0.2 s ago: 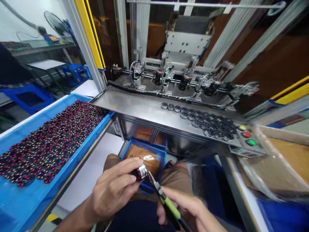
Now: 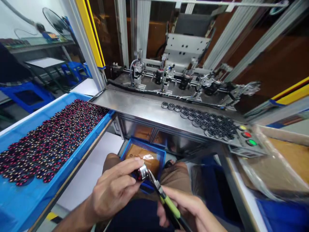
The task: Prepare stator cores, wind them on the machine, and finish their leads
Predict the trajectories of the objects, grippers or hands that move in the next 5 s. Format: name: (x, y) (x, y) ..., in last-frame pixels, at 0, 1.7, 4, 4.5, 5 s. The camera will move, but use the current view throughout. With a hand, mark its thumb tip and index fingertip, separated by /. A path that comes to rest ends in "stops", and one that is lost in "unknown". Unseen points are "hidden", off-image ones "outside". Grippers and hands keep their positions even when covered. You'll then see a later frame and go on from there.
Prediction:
copper-wound stator: (142, 173) (22, 184) hidden hidden hidden
green and black cutting pliers: (165, 199) (141, 102) hidden hidden hidden
left hand: (136, 179)/(137, 183) (30, 183)/(30, 183) outside outside outside
right hand: outside/(157, 186) (136, 107)/(141, 98) unknown

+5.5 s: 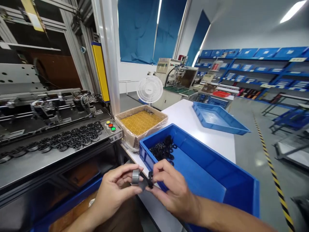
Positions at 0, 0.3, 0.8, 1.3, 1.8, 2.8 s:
steel stator core: (136, 177) (139, 185) (136, 184) (132, 186) (130, 174) (120, 176)
black plastic end cap: (150, 180) (145, 186) (141, 185) (139, 188) (133, 177) hidden
black plastic end cap: hidden hidden hidden hidden (168, 142) (145, 167)
left hand: (141, 189)/(140, 168) (146, 196)/(145, 173) (142, 196)/(141, 172) (138, 196)/(137, 175) (132, 177)/(134, 167) (123, 182)/(125, 162)
right hand: (149, 183)/(151, 183) (148, 187)/(145, 188) (144, 192)/(142, 179) (142, 195)/(141, 184) (161, 147)/(162, 144) (148, 163)/(146, 162)

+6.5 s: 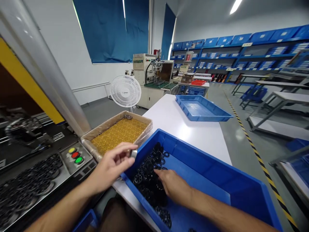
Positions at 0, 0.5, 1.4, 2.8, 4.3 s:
steel stator core: (133, 154) outside outside outside outside
left hand: (135, 157)/(138, 146) outside/(124, 224) outside outside outside
right hand: (161, 178)/(150, 175) outside outside outside outside

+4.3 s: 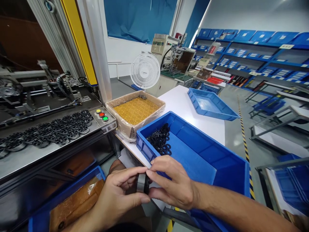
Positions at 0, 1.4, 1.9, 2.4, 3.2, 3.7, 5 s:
steel stator core: (141, 183) outside hidden hidden hidden hidden hidden
steel stator core: hidden hidden hidden hidden (152, 134) (147, 177) (145, 177)
black plastic end cap: hidden hidden hidden hidden (171, 138) (155, 181) (148, 181)
left hand: (150, 200)/(149, 169) outside unknown
right hand: (152, 194)/(147, 173) (164, 143)/(164, 139) (169, 157)/(166, 151) (176, 147)/(171, 147) (174, 140)/(170, 137) (161, 183)/(156, 172) (148, 184)/(147, 156)

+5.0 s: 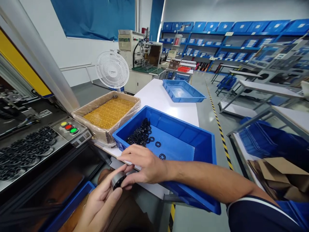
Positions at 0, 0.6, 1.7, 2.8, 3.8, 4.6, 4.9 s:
steel stator core: (118, 180) (90, 184) (114, 191) hidden hidden hidden hidden
black plastic end cap: (121, 182) (85, 188) hidden hidden hidden hidden hidden
black plastic end cap: hidden (156, 140) (117, 190) hidden hidden hidden hidden
steel stator core: hidden hidden hidden hidden (117, 97) (105, 188) (108, 195)
left hand: (121, 185)/(125, 167) (102, 183)/(101, 164) (125, 205)/(120, 172) outside/(2, 153) (121, 98)/(119, 97) (110, 198)/(109, 172) (116, 211)/(113, 180)
right hand: (120, 186)/(118, 157) (154, 140)/(155, 138) (123, 192)/(112, 183) (151, 145)/(145, 137) (151, 141)/(146, 141) (114, 197)/(110, 182) (114, 202)/(108, 192)

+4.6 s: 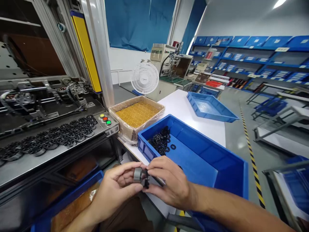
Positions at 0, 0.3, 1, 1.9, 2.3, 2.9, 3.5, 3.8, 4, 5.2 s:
steel stator core: (138, 175) (139, 183) (137, 182) (128, 174) (133, 179) (135, 183) (61, 161) (22, 155) hidden hidden
black plastic end cap: (146, 180) (144, 184) (142, 183) (124, 177) hidden hidden hidden hidden hidden hidden
black plastic end cap: hidden hidden hidden (172, 145) (142, 180) (140, 183) hidden hidden hidden hidden
yellow paper separator sheet: (137, 113) (137, 113) (137, 113) (137, 113) (137, 113) (137, 113) (137, 113) (137, 113) (137, 113) (136, 98)
left hand: (142, 185)/(141, 163) (145, 198)/(144, 172) (146, 197)/(142, 170) (135, 178)/(136, 161) (140, 193)/(139, 166) (144, 197)/(142, 169) (64, 166)/(62, 156) (25, 160)/(28, 155) (46, 144)/(45, 137) (106, 127)/(108, 126)
right hand: (146, 185)/(148, 171) (145, 190)/(144, 179) (146, 189)/(142, 176) (168, 139)/(170, 137) (146, 174)/(141, 170) (147, 188)/(141, 178) (151, 179)/(144, 168) (157, 169)/(150, 160) (166, 150)/(163, 145) (171, 166)/(164, 156)

